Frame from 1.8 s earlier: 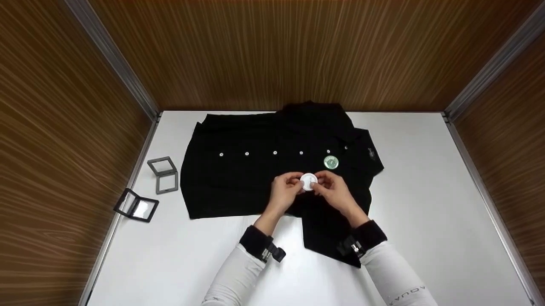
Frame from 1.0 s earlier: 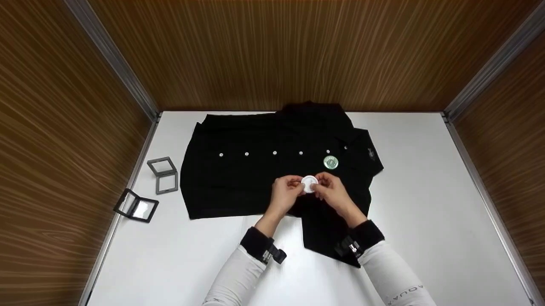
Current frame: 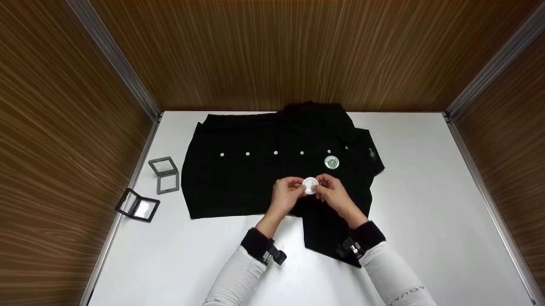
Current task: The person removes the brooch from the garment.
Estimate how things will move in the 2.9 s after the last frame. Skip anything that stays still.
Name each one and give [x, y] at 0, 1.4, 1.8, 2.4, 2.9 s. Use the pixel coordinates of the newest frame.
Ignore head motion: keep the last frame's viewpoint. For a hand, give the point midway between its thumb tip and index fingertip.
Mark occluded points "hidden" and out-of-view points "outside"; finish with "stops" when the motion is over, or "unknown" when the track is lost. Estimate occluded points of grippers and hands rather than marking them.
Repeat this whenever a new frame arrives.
red round brooch: [310, 185] [301, 188] [295, 186] [265, 185] [222, 181]
left hand: [309, 183] [300, 182] [295, 182] [264, 182] [222, 179]
right hand: [318, 184] [310, 188] [311, 186] [331, 191] [336, 192]

